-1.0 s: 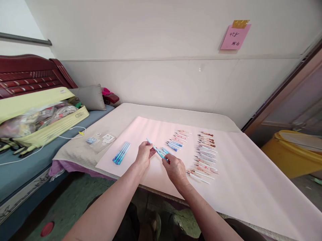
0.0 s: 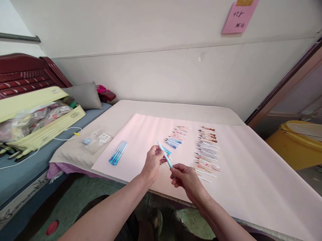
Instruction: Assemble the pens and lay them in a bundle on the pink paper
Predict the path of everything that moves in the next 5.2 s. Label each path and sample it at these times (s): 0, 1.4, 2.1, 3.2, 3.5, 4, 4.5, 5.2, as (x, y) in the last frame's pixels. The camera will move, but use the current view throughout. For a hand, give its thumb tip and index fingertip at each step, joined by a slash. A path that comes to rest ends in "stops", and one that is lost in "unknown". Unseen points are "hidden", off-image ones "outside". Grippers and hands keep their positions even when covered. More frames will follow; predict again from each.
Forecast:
left hand: (166, 150)/(165, 151) (165, 149)/(164, 145) (167, 152)/(168, 153) (161, 146)/(161, 145) (161, 147)/(161, 146) stops
right hand: (171, 168)/(172, 171) (172, 168)/(173, 174) (175, 167)/(174, 172) (174, 174)/(172, 165) (174, 173)/(175, 168) (175, 171)/(177, 169) (179, 165)/(180, 165) (178, 164)/(181, 166)

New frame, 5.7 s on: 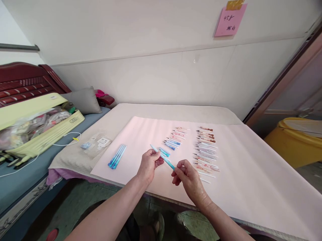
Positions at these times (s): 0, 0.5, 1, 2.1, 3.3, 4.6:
teal and white pen barrel: (170, 163) (167, 165) (167, 172) (168, 172) (170, 169) (175, 174)
pale blue pen tip section with refill: (155, 149) (154, 149) (160, 148) (160, 152) (160, 163) (145, 156)
left hand: (161, 151)/(160, 153) (159, 149)/(159, 152) (164, 152)/(166, 154) (163, 154)/(165, 155) (167, 159)/(165, 162) (149, 152)/(146, 154)
right hand: (175, 166)/(179, 168) (172, 171)/(173, 170) (167, 184)/(166, 168) (167, 180)/(164, 168) (171, 171)/(174, 180) (173, 174)/(174, 181)

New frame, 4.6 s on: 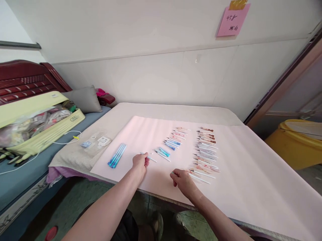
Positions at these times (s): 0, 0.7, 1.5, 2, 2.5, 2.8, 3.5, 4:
teal and white pen barrel: (175, 174) (176, 174) (173, 169) (184, 172) (183, 174) (182, 174) (184, 177) (171, 162)
pale blue pen tip section with refill: (145, 156) (150, 148) stops
left hand: (149, 152)/(146, 154) (160, 163)/(158, 160) (165, 159)/(168, 164) (184, 175)/(188, 168) (183, 176)/(189, 170) (183, 176)/(189, 171) (183, 179)/(191, 175) (165, 158)/(163, 158)
right hand: (173, 174)/(174, 181) (172, 168)/(170, 166) (173, 171)/(170, 168) (185, 169)/(186, 169) (184, 171)/(186, 170) (184, 171)/(186, 171) (180, 164)/(178, 168) (179, 162)/(177, 160)

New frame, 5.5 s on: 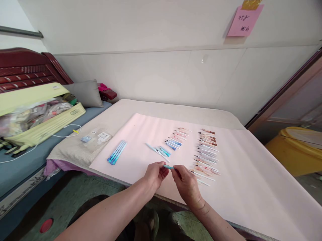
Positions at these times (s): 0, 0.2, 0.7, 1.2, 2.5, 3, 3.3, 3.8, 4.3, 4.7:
teal and white pen barrel: (169, 167) (169, 167) (171, 166) (167, 167) (177, 162) (177, 164) (180, 161) (188, 167) (185, 166) (179, 162)
left hand: (164, 164)/(164, 164) (165, 164)/(164, 164) (166, 159)/(165, 164) (165, 158)/(163, 165) (155, 148)/(155, 150) (155, 146)/(156, 148) (162, 149)/(161, 150) (172, 155)/(172, 154) (174, 157)/(174, 157) (174, 159)/(170, 157)
right hand: (174, 170)/(173, 171) (174, 169)/(174, 171) (176, 169)/(174, 169) (173, 168)/(173, 170) (182, 162)/(183, 163) (182, 165)/(183, 165) (183, 164)/(184, 162) (186, 163)/(186, 161) (186, 163)/(185, 161) (187, 160)/(184, 160)

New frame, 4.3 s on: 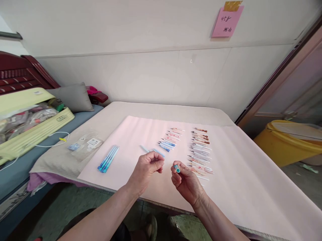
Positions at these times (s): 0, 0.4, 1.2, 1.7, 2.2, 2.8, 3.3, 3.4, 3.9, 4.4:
teal and white pen barrel: (177, 169) (171, 165) (172, 166) (172, 168) (176, 172) (178, 172) (172, 166) (172, 165) (173, 164) (168, 167)
left hand: (164, 162)/(164, 162) (164, 163)/(161, 161) (166, 168)/(168, 166) (164, 164)/(164, 161) (165, 167)/(165, 163) (162, 164)/(163, 162) (141, 149)/(142, 151) (141, 149)/(143, 151) (147, 152)/(147, 152) (148, 152)/(145, 148)

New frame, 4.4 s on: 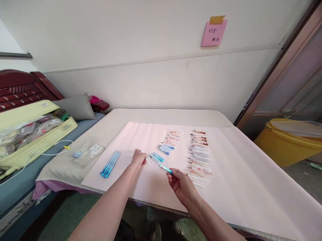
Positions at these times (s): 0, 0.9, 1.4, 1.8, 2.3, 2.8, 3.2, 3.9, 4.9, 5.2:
teal and white pen barrel: (167, 169) (167, 166) (165, 167) (166, 167) (163, 167) (165, 168) (164, 171) (165, 175) (166, 173) (166, 177)
pale blue pen tip section with refill: (143, 155) (150, 154) (146, 153) (146, 150) (148, 151) (151, 155) (152, 155) (152, 156) stops
left hand: (148, 156)/(145, 152) (154, 155)/(146, 148) (153, 157)/(145, 148) (156, 158)/(147, 148) (154, 157)/(153, 154) (160, 163)/(160, 159) (158, 158)/(159, 158) (159, 158)/(159, 158) (159, 158)/(158, 155) (159, 160)/(158, 155)
right hand: (171, 170)/(172, 169) (172, 168)/(174, 168) (171, 169)/(170, 170) (172, 167)/(172, 169) (168, 169)/(167, 176) (168, 172)/(165, 170) (166, 172)/(164, 177) stops

